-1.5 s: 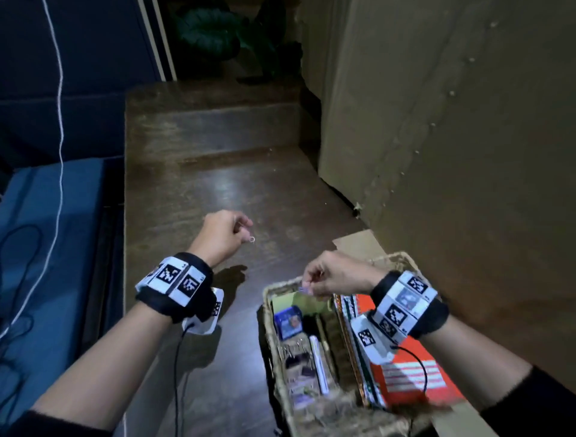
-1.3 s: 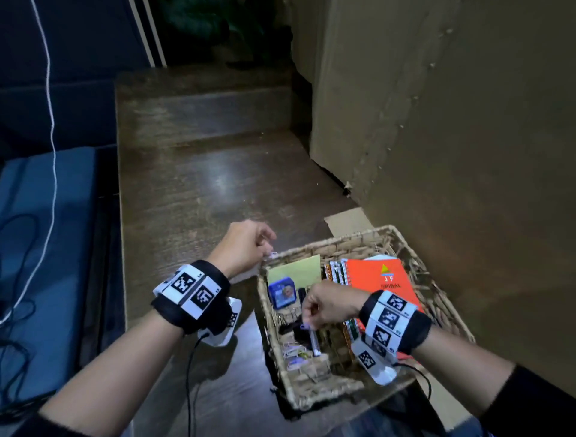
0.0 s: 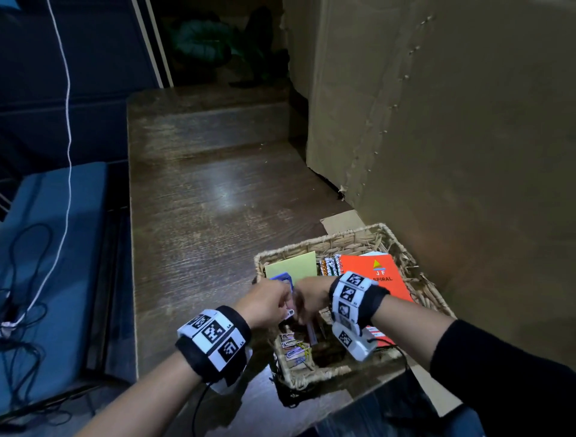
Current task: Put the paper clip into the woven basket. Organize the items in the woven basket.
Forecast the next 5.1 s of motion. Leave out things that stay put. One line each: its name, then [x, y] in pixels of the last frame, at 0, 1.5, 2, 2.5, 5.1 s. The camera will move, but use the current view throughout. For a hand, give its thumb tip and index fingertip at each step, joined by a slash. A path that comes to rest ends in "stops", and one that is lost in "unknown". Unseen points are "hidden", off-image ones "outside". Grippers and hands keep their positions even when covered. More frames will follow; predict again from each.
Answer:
left hand: [281, 302]/[289, 305] [283, 288]/[279, 279] [284, 288]/[284, 282] [326, 303]/[323, 307] [325, 317]/[323, 305]
right hand: [304, 322]/[299, 318] [313, 305]/[312, 294] [320, 277]/[332, 275] [391, 274]/[392, 270] [334, 297]/[348, 261]

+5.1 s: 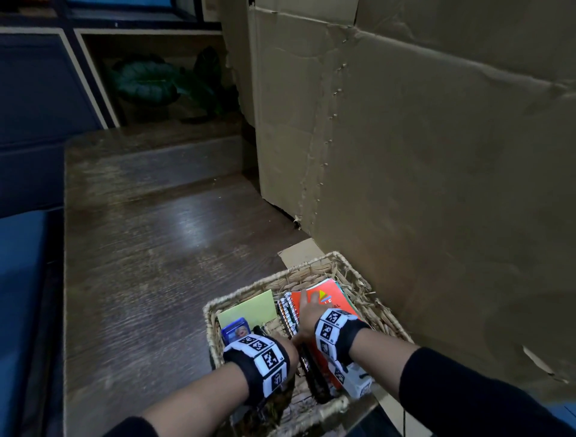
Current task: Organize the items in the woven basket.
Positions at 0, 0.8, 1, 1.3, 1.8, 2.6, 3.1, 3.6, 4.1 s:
woven basket: [301, 344] [299, 351] [299, 351] [299, 352] [247, 352] [89, 269] [101, 207] [116, 201] [120, 205]
stack of spiral notebooks with orange cover: [326, 320] [186, 226] stops
left hand: [285, 364]/[284, 349] [226, 349]/[206, 345] [233, 364]/[220, 352] [233, 371]/[225, 351] [146, 388]/[149, 377] outside [7, 220]/[15, 223] [46, 226]/[44, 209] [59, 228]/[43, 206]
right hand: [294, 338]/[307, 296] [385, 331]/[392, 318] [389, 333]/[391, 326] [380, 322]/[384, 329] [336, 311]/[334, 308] [210, 227]/[218, 240] [188, 191]/[193, 200] [184, 191]/[188, 196] [186, 194]/[195, 201]

